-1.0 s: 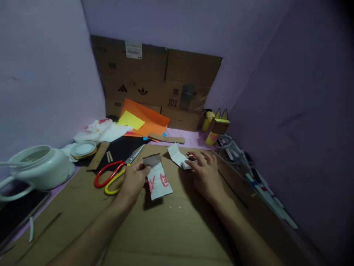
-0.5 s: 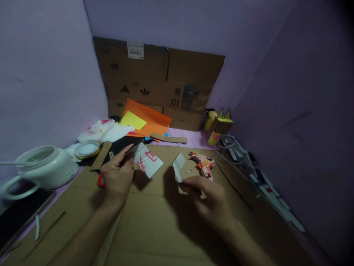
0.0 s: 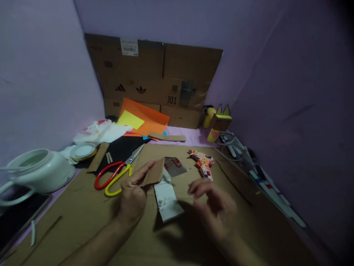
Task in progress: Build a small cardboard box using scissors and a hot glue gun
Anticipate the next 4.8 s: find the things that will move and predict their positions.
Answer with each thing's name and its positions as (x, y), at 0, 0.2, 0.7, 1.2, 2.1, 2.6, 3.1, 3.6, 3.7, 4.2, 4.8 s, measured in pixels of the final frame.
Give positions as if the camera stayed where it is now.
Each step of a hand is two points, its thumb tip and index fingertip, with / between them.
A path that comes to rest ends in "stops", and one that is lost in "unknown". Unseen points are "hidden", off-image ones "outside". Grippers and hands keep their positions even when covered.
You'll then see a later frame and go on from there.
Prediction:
cardboard strip with red print: (165, 168) (171, 172) (166, 188) (169, 183) (172, 190) (171, 186) (170, 183) (173, 182) (173, 182) (172, 180) (171, 183)
cardboard strip with white backing: (166, 196) (166, 196) (166, 196) (166, 196) (173, 202) (172, 197) (171, 197) (173, 194) (173, 194) (173, 192) (173, 196)
left hand: (154, 176)/(154, 161) (157, 179)/(159, 166) (158, 182)/(167, 174) (160, 195)/(167, 177) (171, 215)/(165, 175) (167, 202)/(170, 180) (167, 201)/(163, 168) (170, 199)/(159, 168) (171, 197)/(159, 168) (172, 193)/(161, 167) (168, 196)/(165, 169)
right hand: (192, 198)/(192, 193) (196, 180)/(192, 169) (188, 197)/(191, 186) (177, 196)/(181, 180) (179, 215)/(177, 185) (177, 204)/(177, 184) (175, 201)/(174, 169) (174, 198)/(173, 169) (175, 198)/(172, 169) (175, 194)/(173, 166) (174, 202)/(172, 171)

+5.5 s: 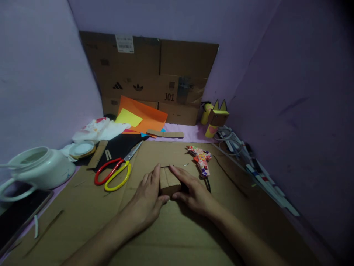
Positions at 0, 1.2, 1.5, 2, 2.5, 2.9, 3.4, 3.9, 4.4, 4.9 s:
cardboard strip with red print: (169, 178) (168, 170) (168, 171) (166, 170) (165, 178) (164, 175) (164, 177) (152, 161) stops
cardboard strip with white backing: (170, 189) (169, 174) (169, 176) (169, 175) (167, 187) (167, 185) (167, 191) (164, 188) (170, 191) (162, 172)
left hand: (164, 193)/(161, 165) (167, 180)/(157, 158) (167, 189)/(158, 160) (159, 174)/(160, 160) unknown
right hand: (172, 196)/(168, 165) (172, 181)/(173, 158) (172, 182)/(175, 160) (173, 187)/(172, 162) (170, 190)/(173, 173) (175, 185)/(173, 178) (175, 191)/(171, 192) (173, 194)/(167, 194) (184, 182)/(183, 178) (196, 162)/(199, 163)

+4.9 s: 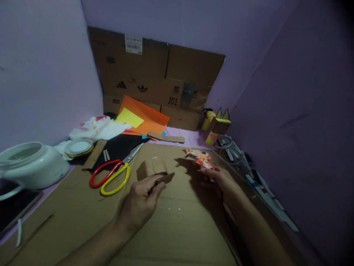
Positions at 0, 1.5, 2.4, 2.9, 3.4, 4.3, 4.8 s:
floral hot glue gun: (202, 159) (197, 194) (197, 196) (197, 195) (199, 192) (202, 189) (203, 187)
right hand: (198, 169)/(201, 170) (192, 212)/(185, 195) (191, 212)/(185, 202) (190, 212)/(186, 209) (193, 207)/(189, 202) (197, 204)/(196, 204) (198, 204)/(195, 201)

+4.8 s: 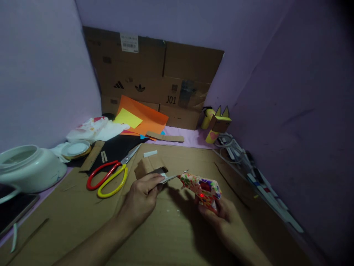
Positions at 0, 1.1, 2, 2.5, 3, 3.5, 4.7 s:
cardboard strip with white backing: (166, 178) (166, 178) (166, 179) (165, 180) (165, 183) hidden (162, 187)
floral hot glue gun: (202, 188) (202, 190) (202, 192) (197, 195) (210, 165) (202, 169) (202, 169)
right hand: (198, 205)/(195, 203) (197, 206)/(195, 205) (195, 207)/(192, 204) (191, 212)/(189, 208) (205, 177)/(203, 175) (186, 184)/(186, 176) (168, 186)/(167, 188)

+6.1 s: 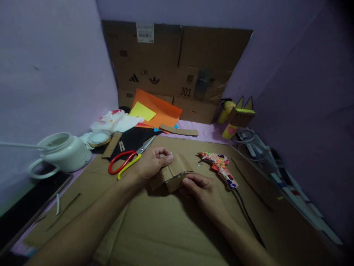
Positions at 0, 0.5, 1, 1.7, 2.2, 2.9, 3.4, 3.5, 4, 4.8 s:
left hand: (176, 158)/(170, 159) (177, 158)/(171, 160) (176, 159)/(171, 161) (176, 161)/(172, 164) stops
right hand: (181, 179)/(179, 182) (181, 178)/(180, 182) (181, 178)/(181, 183) (180, 178)/(180, 183) (183, 178)/(185, 183) (179, 179)/(185, 178) (181, 179)/(194, 175) stops

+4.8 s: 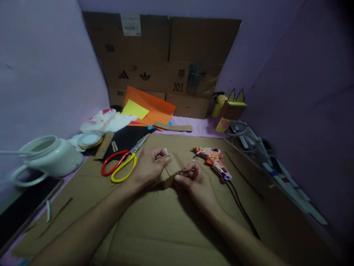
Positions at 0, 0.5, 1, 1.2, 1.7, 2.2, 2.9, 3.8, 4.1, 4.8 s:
left hand: (170, 158)/(167, 163) (170, 158)/(168, 163) (171, 160)/(170, 158) (172, 165)/(170, 153) (161, 185)/(170, 155) (156, 187)/(159, 152) (160, 181)/(165, 153) (171, 182)/(173, 158) (171, 182)/(173, 159) (169, 182)/(168, 154)
right hand: (175, 176)/(188, 172) (175, 177)/(187, 172) (175, 175)/(187, 171) (176, 174)/(185, 168) (178, 175)/(182, 173) (177, 174)/(181, 171) (174, 180)/(177, 169) (182, 189)/(184, 150) (177, 190)/(180, 141) (176, 183)/(175, 154)

